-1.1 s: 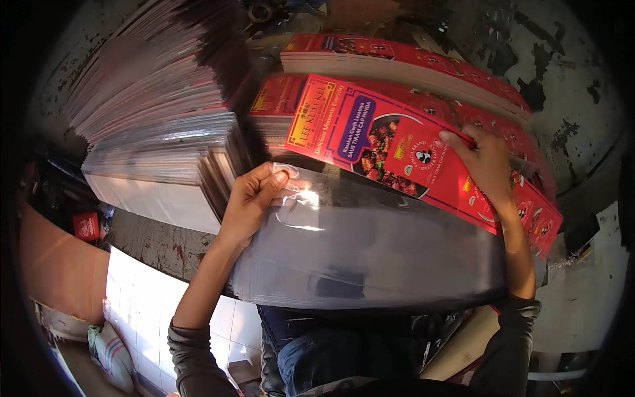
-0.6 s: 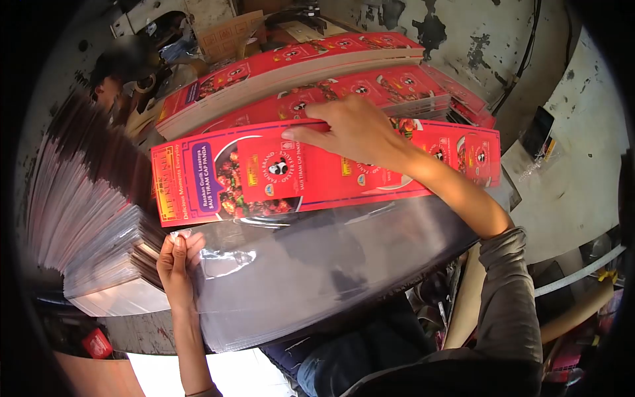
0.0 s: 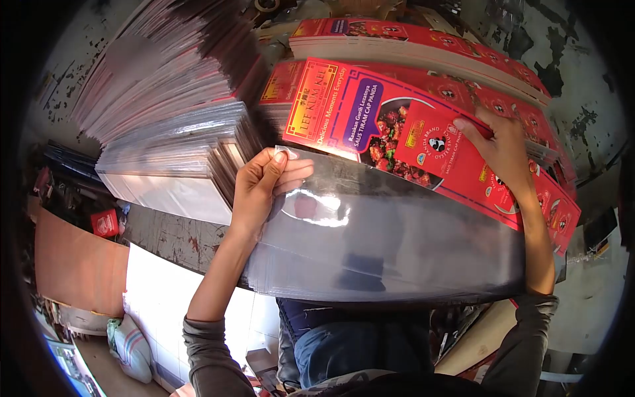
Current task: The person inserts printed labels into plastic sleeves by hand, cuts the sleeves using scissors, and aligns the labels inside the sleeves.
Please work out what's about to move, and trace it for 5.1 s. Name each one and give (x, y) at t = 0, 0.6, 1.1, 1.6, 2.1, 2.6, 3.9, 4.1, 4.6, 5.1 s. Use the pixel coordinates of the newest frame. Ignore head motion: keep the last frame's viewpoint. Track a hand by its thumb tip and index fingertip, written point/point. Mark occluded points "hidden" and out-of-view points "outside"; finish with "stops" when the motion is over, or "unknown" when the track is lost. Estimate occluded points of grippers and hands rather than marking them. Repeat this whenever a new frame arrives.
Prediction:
long red printed label: (458, 157) (456, 162) (455, 160) (454, 162) (453, 161) (456, 162) (455, 168) (456, 168) (446, 191) (445, 211)
clear plastic sleeve: (392, 226) (390, 225) (387, 224) (386, 225) (385, 222) (383, 223) (390, 224) (390, 223) (403, 229) (430, 241)
left hand: (280, 151)/(294, 156) (281, 152)/(297, 156) (282, 151)/(299, 156) (283, 151)/(299, 154) (282, 151)/(299, 154) (283, 150)/(297, 158) (275, 153)/(288, 160) (277, 152)/(292, 158) (280, 154)/(294, 160) (348, 239)/(344, 175)
right hand: (456, 125)/(474, 125) (455, 131)/(475, 128) (457, 130)/(476, 124) (459, 133)/(476, 121) (457, 132)/(471, 116) (463, 130)/(474, 113) (448, 136)/(469, 141) (450, 136)/(470, 135) (440, 156)/(464, 158) (443, 196)/(456, 161)

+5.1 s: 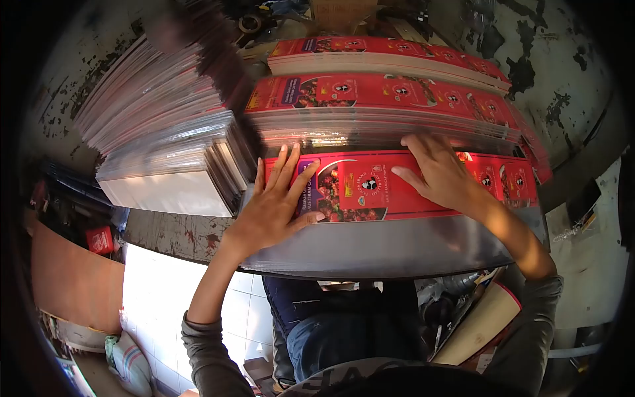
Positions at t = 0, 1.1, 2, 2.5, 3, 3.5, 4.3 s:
long red printed label: (402, 186) (391, 175) (391, 185) (391, 182) (394, 203) stops
clear plastic sleeve: (392, 213) (400, 197) (392, 208) (391, 200) (394, 205) stops
left hand: (320, 217)/(312, 163) (313, 195)/(298, 158) (305, 182)/(303, 149) (298, 180)/(298, 153) (296, 178)/(286, 171) (312, 210)/(308, 166) (310, 206)/(306, 172)
right hand: (399, 173)/(408, 144) (491, 179)/(501, 150) (494, 180)/(505, 175) (483, 190)/(497, 162) (482, 191)/(502, 174) (485, 185)/(505, 178) (484, 184)/(508, 181)

